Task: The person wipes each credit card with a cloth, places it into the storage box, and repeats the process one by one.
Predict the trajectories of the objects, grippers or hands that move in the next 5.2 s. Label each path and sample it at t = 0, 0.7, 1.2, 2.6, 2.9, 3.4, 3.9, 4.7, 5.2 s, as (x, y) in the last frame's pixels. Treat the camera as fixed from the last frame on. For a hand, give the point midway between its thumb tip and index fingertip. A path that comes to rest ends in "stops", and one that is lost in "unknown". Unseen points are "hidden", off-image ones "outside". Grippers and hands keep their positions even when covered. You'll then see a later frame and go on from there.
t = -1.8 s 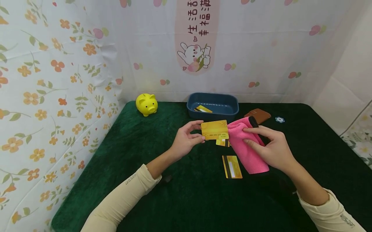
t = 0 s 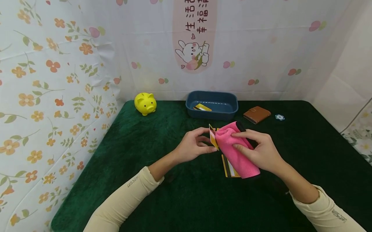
pink cloth: (237, 150) (236, 150) (236, 149) (237, 146) (236, 147) (233, 147) (229, 147) (230, 150) (232, 151)
left hand: (218, 139) (214, 132) (215, 135) (208, 131) (209, 133) (211, 135) (212, 137) (211, 136) (210, 134)
right hand: (236, 142) (236, 141) (235, 142) (237, 138) (236, 138) (233, 139) (229, 140) (230, 145) (230, 147)

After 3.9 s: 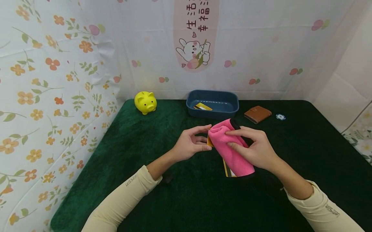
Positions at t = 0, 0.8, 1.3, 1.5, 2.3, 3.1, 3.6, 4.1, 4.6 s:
pink cloth: (230, 147) (231, 150) (233, 151) (235, 151) (239, 148) (243, 141) (247, 143) (246, 154) (244, 160)
gold credit card: (209, 141) (208, 135) (208, 134) (208, 134) (211, 131) (212, 133) (211, 131) (207, 119) (210, 111)
left hand: (213, 136) (212, 136) (211, 134) (210, 133) (206, 129) (206, 131) (206, 130) (203, 119) (206, 112)
right hand: (231, 140) (231, 145) (231, 147) (233, 147) (240, 142) (244, 135) (248, 136) (247, 145) (246, 150)

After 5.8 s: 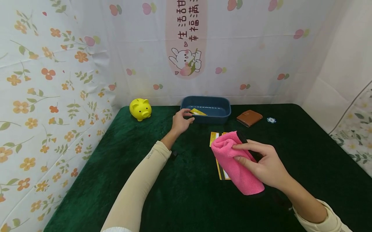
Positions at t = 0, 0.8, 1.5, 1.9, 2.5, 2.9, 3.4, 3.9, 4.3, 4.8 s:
pink cloth: (237, 162) (241, 158) (242, 158) (244, 157) (246, 157) (245, 158) (246, 158) (246, 157) (244, 156) (241, 157)
gold credit card: (214, 138) (214, 138) (214, 138) (214, 138) (214, 137) (215, 137) (213, 139) (216, 146) (217, 147) (214, 144)
left hand: (195, 114) (202, 126) (213, 136) (216, 137) (216, 138) (216, 138) (215, 140) (210, 151) (212, 145) (211, 150)
right hand: (238, 154) (242, 150) (244, 149) (245, 149) (247, 149) (247, 149) (247, 148) (248, 147) (246, 147) (244, 146)

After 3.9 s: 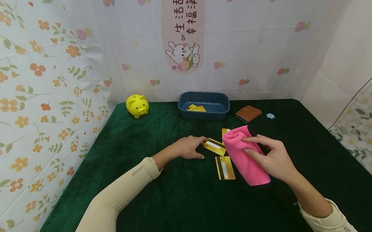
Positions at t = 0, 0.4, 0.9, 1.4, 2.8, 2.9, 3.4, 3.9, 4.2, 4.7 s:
pink cloth: (245, 155) (243, 154) (240, 155) (242, 148) (243, 140) (243, 140) (243, 141) (240, 140) (239, 140) (238, 143)
gold credit card: (215, 146) (216, 148) (213, 147) (211, 138) (207, 159) (208, 160) (209, 159) (205, 152) (208, 146) (210, 146)
left hand: (209, 148) (211, 143) (209, 147) (204, 137) (202, 166) (202, 167) (205, 167) (203, 154) (204, 147) (205, 147)
right hand: (247, 145) (245, 145) (243, 144) (245, 137) (246, 129) (246, 129) (246, 129) (243, 129) (242, 129) (240, 132)

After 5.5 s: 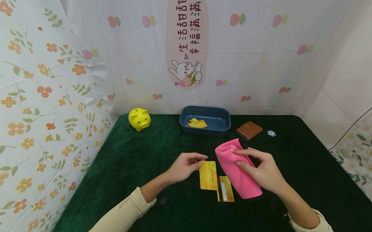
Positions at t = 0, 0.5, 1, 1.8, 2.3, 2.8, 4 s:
pink cloth: (238, 168) (237, 169) (238, 167) (240, 167) (239, 167) (234, 167) (226, 167)
gold credit card: (209, 175) (209, 166) (208, 157) (209, 151) (209, 156) (209, 156) (205, 156)
left hand: (207, 161) (204, 158) (201, 152) (204, 152) (206, 157) (209, 156) (211, 153)
right hand: (238, 158) (238, 158) (240, 157) (242, 156) (240, 157) (235, 157) (226, 159)

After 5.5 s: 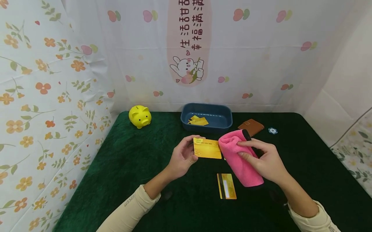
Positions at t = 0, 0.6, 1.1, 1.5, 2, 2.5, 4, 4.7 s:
pink cloth: (240, 158) (241, 161) (242, 162) (241, 162) (246, 160) (245, 158) (239, 160) (233, 160)
gold credit card: (207, 148) (203, 141) (206, 144) (211, 153) (208, 146) (208, 139) (214, 148) (211, 151)
left hand: (202, 146) (197, 140) (198, 138) (203, 144) (202, 139) (201, 139) (213, 149) (214, 149)
right hand: (242, 150) (242, 152) (244, 154) (243, 154) (247, 151) (247, 150) (240, 152) (234, 153)

